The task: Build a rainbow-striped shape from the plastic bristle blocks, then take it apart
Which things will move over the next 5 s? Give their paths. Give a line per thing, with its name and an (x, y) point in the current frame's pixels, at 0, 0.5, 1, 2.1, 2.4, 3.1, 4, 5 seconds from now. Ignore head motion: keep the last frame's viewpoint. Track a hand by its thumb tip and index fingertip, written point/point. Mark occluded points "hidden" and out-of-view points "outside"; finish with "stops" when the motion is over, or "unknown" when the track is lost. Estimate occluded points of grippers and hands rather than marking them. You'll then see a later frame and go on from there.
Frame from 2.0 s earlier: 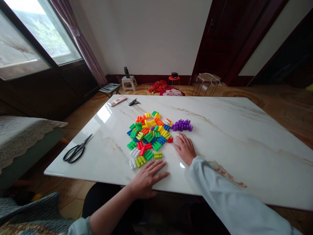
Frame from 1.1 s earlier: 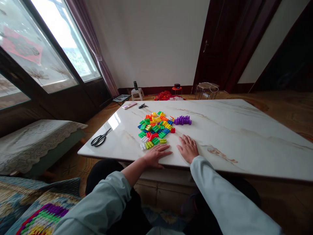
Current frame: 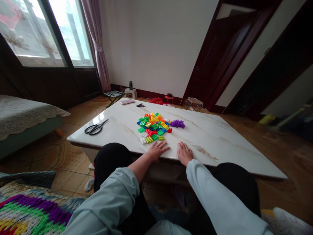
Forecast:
orange three-peg block: hidden hidden hidden hidden hidden (170, 121) (168, 131) (168, 124)
left hand: (157, 163)/(170, 148) (162, 164)/(170, 148) (159, 137)/(163, 134) (153, 124)/(154, 123) (159, 123)/(158, 122) (156, 127)/(157, 126) unknown
right hand: (178, 150)/(178, 143) (176, 150)/(177, 144) (176, 123)/(175, 125) (170, 131)/(169, 130) (168, 126)/(167, 123) (170, 126)/(169, 125) (171, 135)/(167, 134) (171, 128)/(169, 125)

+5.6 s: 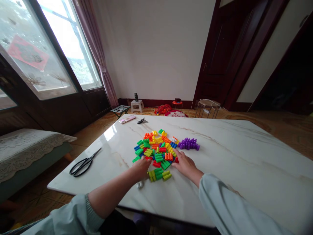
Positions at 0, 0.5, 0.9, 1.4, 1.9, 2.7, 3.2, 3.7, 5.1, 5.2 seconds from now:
white three-peg block: (149, 160) (154, 152) (157, 151) (155, 159) (155, 159) (155, 159) (155, 159) (155, 159) hidden hidden
small red block: (177, 160) (176, 152) hidden hidden hidden hidden hidden hidden hidden hidden
left hand: (147, 177)/(151, 164) (152, 156)/(154, 148) (157, 155)/(159, 149) (159, 148)/(160, 146) (162, 149)/(163, 144) (169, 150)/(170, 150) (183, 185)/(187, 178) (176, 205)/(184, 184) (158, 154)/(161, 152) (157, 155)/(161, 152)
right hand: (173, 164)/(173, 150) (174, 154)/(172, 151) (171, 159)/(169, 152) (172, 161)/(170, 157) (171, 162)/(169, 158) (172, 152)/(169, 147) (196, 154)/(194, 152) (193, 152)/(194, 151) (169, 159)/(169, 154) (168, 161)/(168, 154)

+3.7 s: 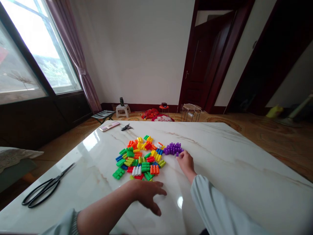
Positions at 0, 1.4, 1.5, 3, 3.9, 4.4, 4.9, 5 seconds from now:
white three-peg block: (137, 170) hidden hidden hidden (142, 155) (141, 153) stops
left hand: (160, 221)/(169, 194) (142, 164)/(146, 161) (141, 165)/(145, 161) (136, 163)/(141, 164) (147, 158)/(144, 154) (143, 154)/(141, 151) unknown
right hand: (178, 157)/(179, 156) (154, 168)/(155, 162) (152, 170)/(153, 162) (157, 177)/(156, 174) stops

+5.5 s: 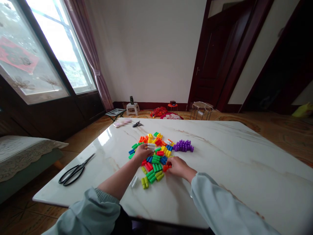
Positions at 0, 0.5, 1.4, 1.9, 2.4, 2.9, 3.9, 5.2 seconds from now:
orange three-peg block: (167, 168) (167, 165) (180, 158) (166, 167) stops
white three-peg block: (151, 146) (160, 144) stops
left hand: (154, 151)/(152, 146) (152, 151)/(153, 145) (150, 153)/(154, 149) (149, 151)/(154, 148) (153, 149)/(161, 139) (153, 149)/(162, 142) (157, 145)/(161, 137) (167, 144)/(164, 141)
right hand: (168, 170)/(167, 168) (171, 168)/(169, 165) (183, 159)/(180, 158) (173, 161)/(176, 164) (176, 162)/(175, 163) (176, 163)/(175, 164) (176, 163)/(175, 163) (172, 146)/(175, 141)

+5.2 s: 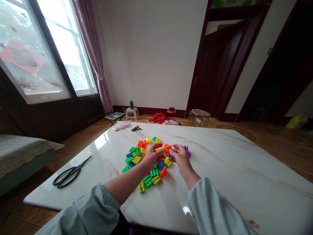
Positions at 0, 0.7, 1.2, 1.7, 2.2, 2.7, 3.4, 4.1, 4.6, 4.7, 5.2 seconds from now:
orange peg block: (168, 148) (166, 148) (167, 148) (185, 159) (181, 160) (179, 159) (179, 156) stops
yellow peg block: (158, 149) (155, 151) (156, 152) (153, 151) (153, 151) (153, 152) (154, 153) (156, 159) (157, 165) stops
red peg block: hidden (159, 148) (159, 148) (156, 146) (154, 147) (155, 148) (156, 148) (157, 151) (165, 156) stops
left hand: (165, 147)/(162, 145) (157, 141)/(159, 149) (158, 143)/(159, 150) (155, 143)/(158, 145) (154, 143)/(156, 145) (155, 145)/(157, 147) (156, 146)/(158, 148) (161, 152)/(161, 152) (165, 154)/(164, 160) stops
right hand: (170, 150)/(172, 146) (167, 148)/(169, 148) (166, 149)/(168, 148) (187, 161)/(186, 159) (184, 163)/(182, 160) (182, 163)/(180, 163) (179, 165)/(177, 161) (168, 153)/(166, 157) (161, 158)/(159, 155) (161, 158)/(160, 156) (164, 157)/(164, 155)

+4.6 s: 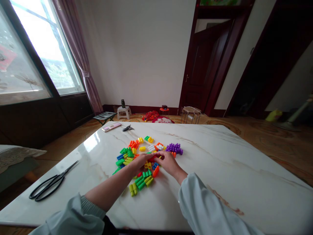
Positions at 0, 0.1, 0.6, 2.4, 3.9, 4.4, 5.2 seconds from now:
yellow peg block: hidden hidden hidden (156, 156) (166, 154) (180, 162) (172, 160)
right hand: (153, 158)/(151, 155) (152, 158)/(152, 156) (156, 157)/(156, 155) (153, 157)/(153, 153) (168, 156)/(166, 153) (183, 163)/(181, 160) (174, 161)/(173, 158)

